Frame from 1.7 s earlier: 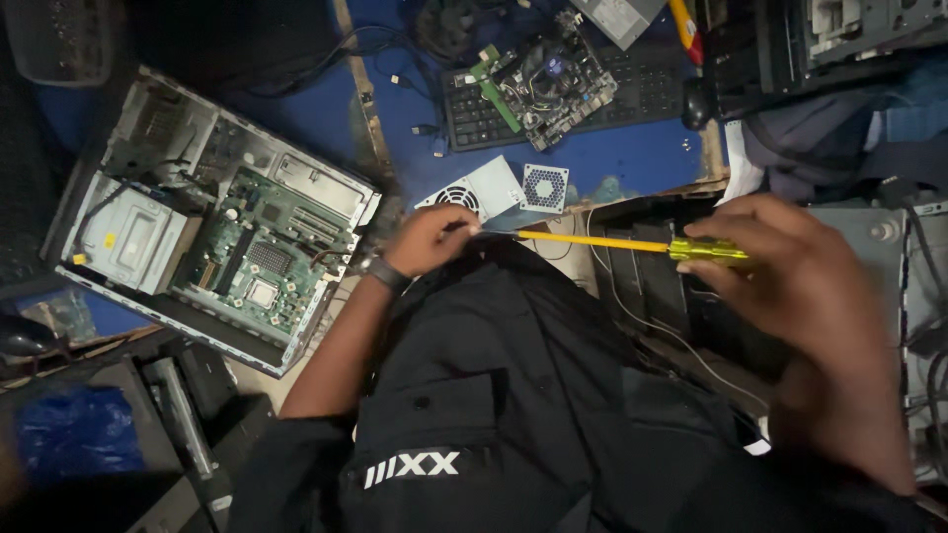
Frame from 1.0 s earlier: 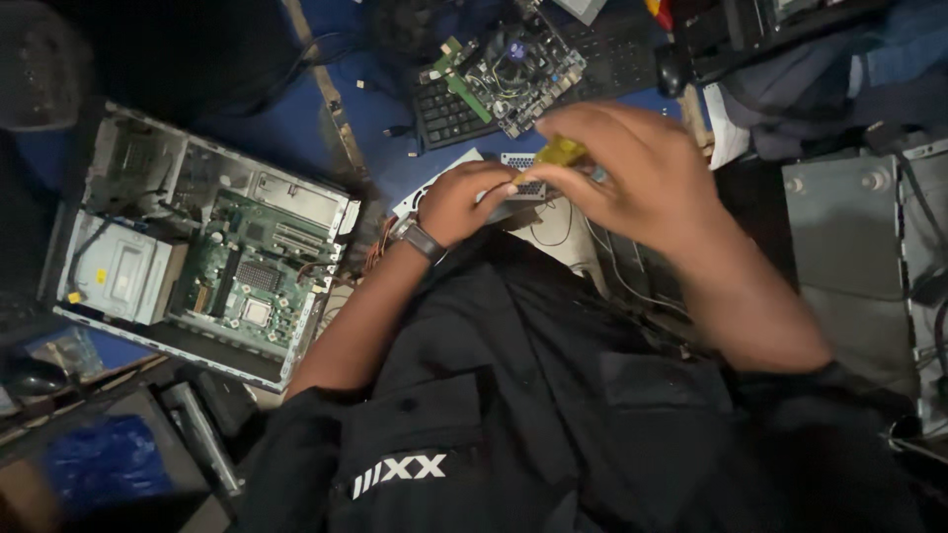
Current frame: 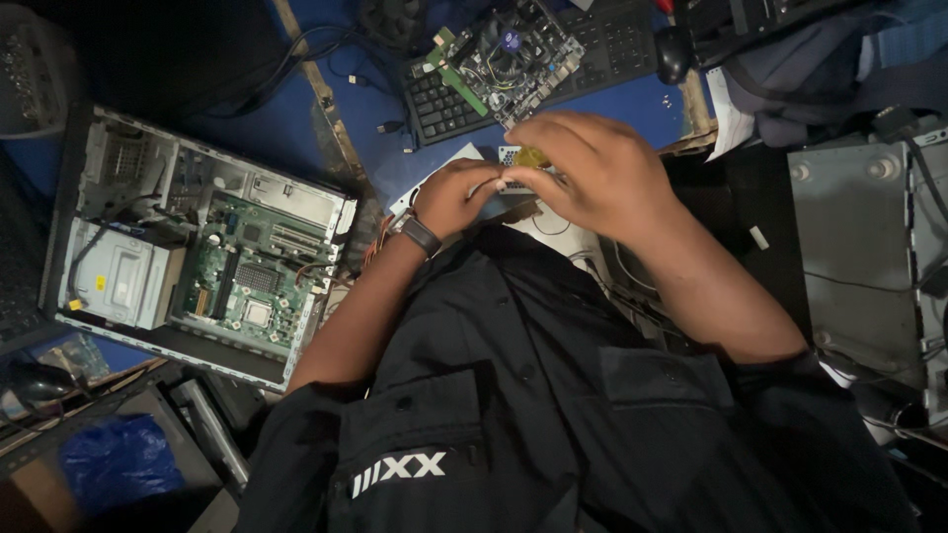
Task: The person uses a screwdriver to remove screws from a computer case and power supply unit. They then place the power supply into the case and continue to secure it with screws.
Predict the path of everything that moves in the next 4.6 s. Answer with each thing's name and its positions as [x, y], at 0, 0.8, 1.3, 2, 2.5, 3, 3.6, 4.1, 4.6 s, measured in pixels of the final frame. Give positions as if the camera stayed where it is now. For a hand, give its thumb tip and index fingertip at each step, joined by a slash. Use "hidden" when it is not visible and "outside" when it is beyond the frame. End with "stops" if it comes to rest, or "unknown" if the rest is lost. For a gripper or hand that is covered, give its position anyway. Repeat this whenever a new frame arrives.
yellow screwdriver: [527, 160] [512, 172] [509, 178] [538, 164] [518, 171] [514, 174] [509, 166] [496, 176] [519, 170]
left hand: [500, 184]/[506, 174] [500, 191]/[506, 171] [509, 188]/[521, 169] [523, 184]/[531, 162] [522, 177]/[526, 160] [494, 199]/[499, 157] [449, 225]/[433, 155] stops
right hand: [506, 183]/[517, 135] [520, 188]/[512, 144] [544, 217]/[519, 173] [514, 170]/[576, 169] [509, 138]/[554, 152] [519, 150]/[566, 167] [556, 172]/[557, 160] [532, 172]/[526, 161] [556, 180]/[569, 164]

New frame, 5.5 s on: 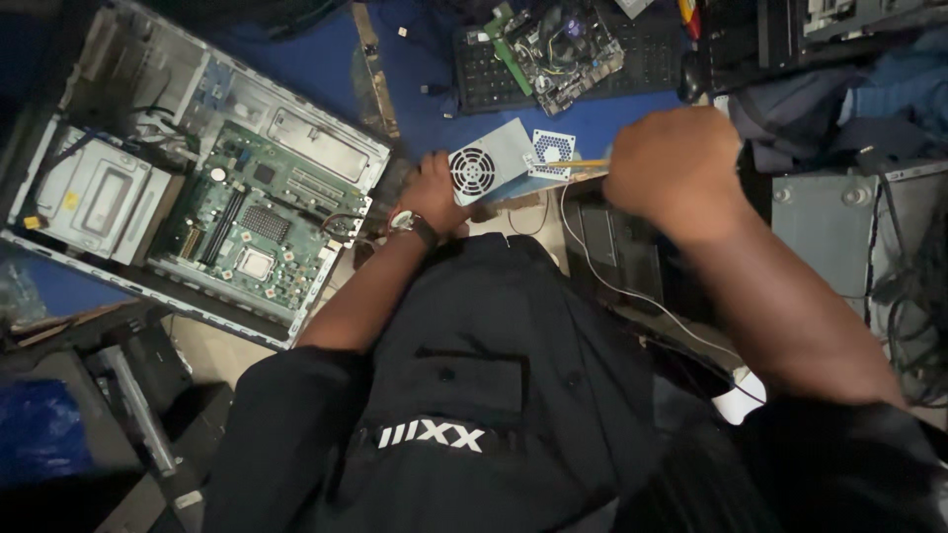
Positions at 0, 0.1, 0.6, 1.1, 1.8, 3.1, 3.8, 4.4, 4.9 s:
yellow screwdriver: [592, 163] [604, 170] [712, 165] [551, 218] [329, 69] [483, 140] [476, 160] [453, 161] [475, 152]
silver power supply unit: [490, 164] [490, 167] [457, 122] outside [243, 171] [232, 171] [254, 152] [251, 148] [300, 175]
left hand: [472, 211]/[444, 152] [473, 208]/[444, 158] [423, 200]/[384, 114] [230, 27]/outside [149, 211]/[151, 197] [192, 183]/[204, 140] [225, 169]/[186, 111] [258, 170]/[218, 113] outside/[774, 526]
right hand: [631, 168]/[646, 166] [639, 172]/[668, 172] [744, 227]/[740, 241] [588, 270]/[582, 276] [349, 222]/[350, 138] [468, 244]/[486, 214] [471, 248]/[480, 224] [468, 240]/[472, 221] [512, 230]/[509, 210]

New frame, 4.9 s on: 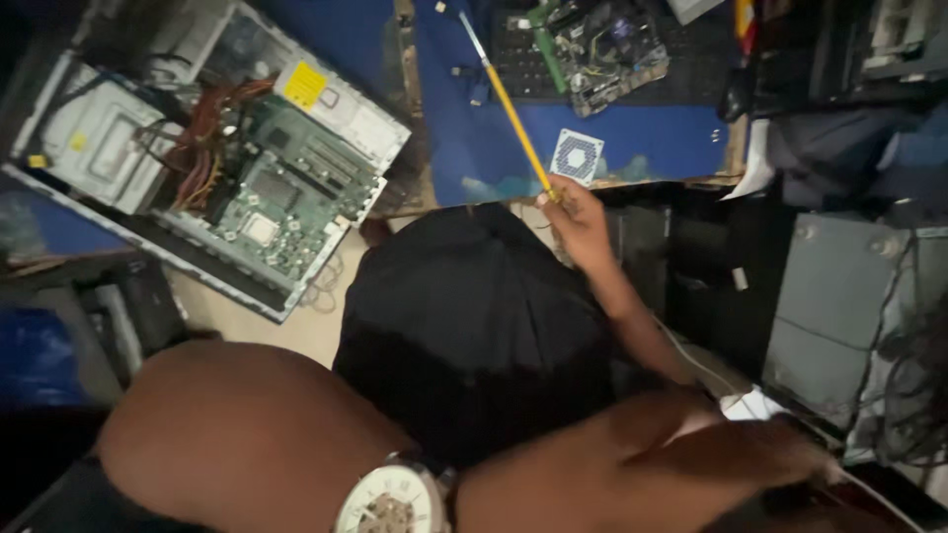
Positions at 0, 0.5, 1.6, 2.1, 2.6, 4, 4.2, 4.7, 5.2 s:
yellow screwdriver: [515, 121] [533, 131] [544, 147] [539, 155] [524, 155] [503, 187] [500, 188] [503, 191] [487, 202]
silver power supply unit: [344, 113] [344, 113] [299, 117] [293, 115] [297, 119] [320, 98] stops
right hand: [542, 206]/[542, 186] [562, 210]/[562, 188] [549, 222]/[554, 229] [540, 224]/[545, 230] [530, 223]/[535, 230] [663, 172]/[676, 159] [662, 170]/[666, 160] [589, 162]/[585, 152] [513, 181]/[516, 169]

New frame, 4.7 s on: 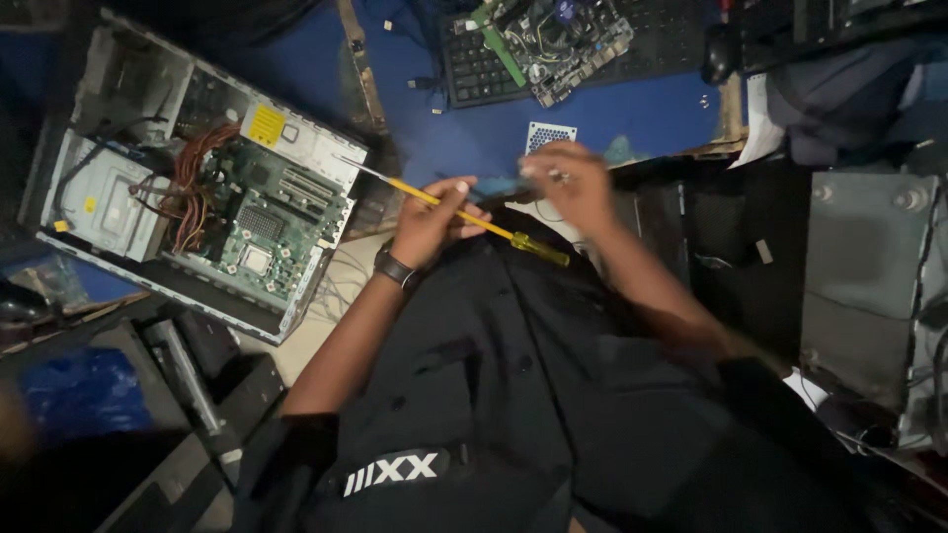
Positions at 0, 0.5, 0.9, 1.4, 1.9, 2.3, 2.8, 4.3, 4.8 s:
yellow screwdriver: [456, 213] [442, 227] [397, 222] [415, 229] [387, 230] [383, 232] [386, 231] stops
left hand: [458, 189]/[473, 184] [443, 202]/[460, 204] [376, 185]/[391, 182] [249, 153]/[256, 140] [252, 173]/[258, 161] [257, 173]/[262, 161] [275, 176]/[282, 167] [332, 196]/[326, 180] [331, 196]/[326, 182]
right hand: [537, 172]/[530, 163] [453, 208]/[453, 197] [442, 266]/[447, 258] [468, 282]/[470, 277] [441, 282]/[442, 281] [436, 285]/[439, 290] [444, 282]/[443, 287] [436, 268]/[444, 273] [434, 268]/[442, 272]

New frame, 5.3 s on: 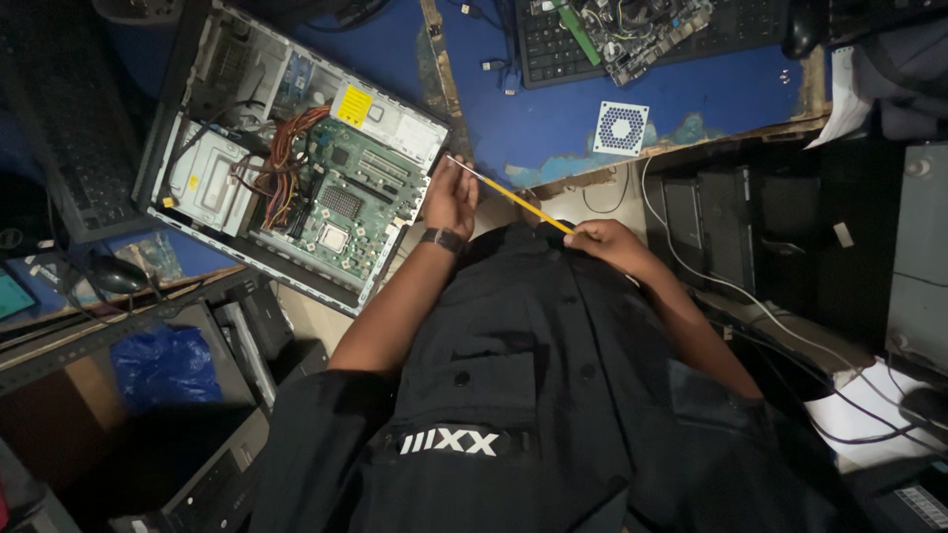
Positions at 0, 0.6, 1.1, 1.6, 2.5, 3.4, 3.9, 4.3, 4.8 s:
left hand: [451, 164]/[449, 155] [453, 159]/[459, 157] [456, 158]/[460, 150] [456, 161]/[461, 154] [446, 161]/[447, 154] [450, 165]/[446, 158] [450, 162]/[447, 158] [422, 172]/[412, 158] [388, 119]/[330, 90]
right hand: [566, 241]/[569, 246] [582, 246]/[581, 250] [583, 246]/[581, 249] [584, 245]/[582, 248] [568, 236]/[569, 241] [575, 226]/[567, 240] [579, 232]/[578, 236] [580, 238]/[588, 235] [579, 229]/[588, 232]

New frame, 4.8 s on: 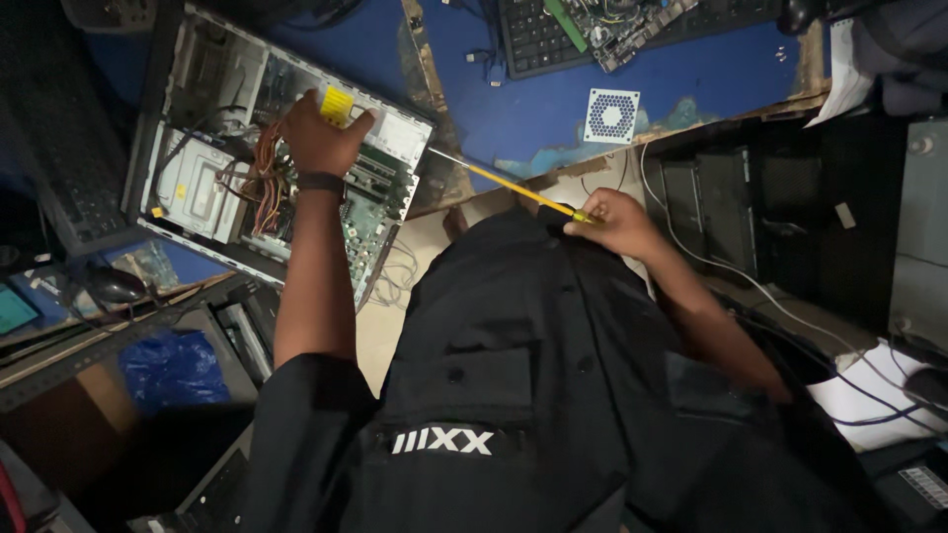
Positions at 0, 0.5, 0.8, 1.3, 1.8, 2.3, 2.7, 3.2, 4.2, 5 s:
yellow screwdriver: [517, 188] [512, 188] [513, 188] [514, 187] [517, 188] [519, 185] [522, 183] [523, 184] [524, 188] [593, 184]
silver power supply unit: [372, 121] [371, 123] [372, 121] [374, 119] [376, 120] [379, 119] [380, 121] [383, 124] [382, 119] [418, 101]
left hand: [371, 116]/[310, 89] [370, 122]/[311, 90] [370, 123]/[313, 89] [371, 124]/[316, 87] [369, 126]/[319, 86] [367, 132]/[324, 88] [365, 134]/[323, 86] [366, 136]/[324, 89] [367, 133]/[325, 84] [426, 105]/[401, 70]
right hand: [570, 220]/[580, 222] [568, 221]/[580, 226] [572, 201]/[577, 223] [569, 213]/[575, 228] [581, 202]/[583, 228] [583, 202]/[588, 228] [585, 209]/[596, 221] [584, 207]/[595, 226] [580, 212]/[586, 234] [651, 217]/[644, 247]

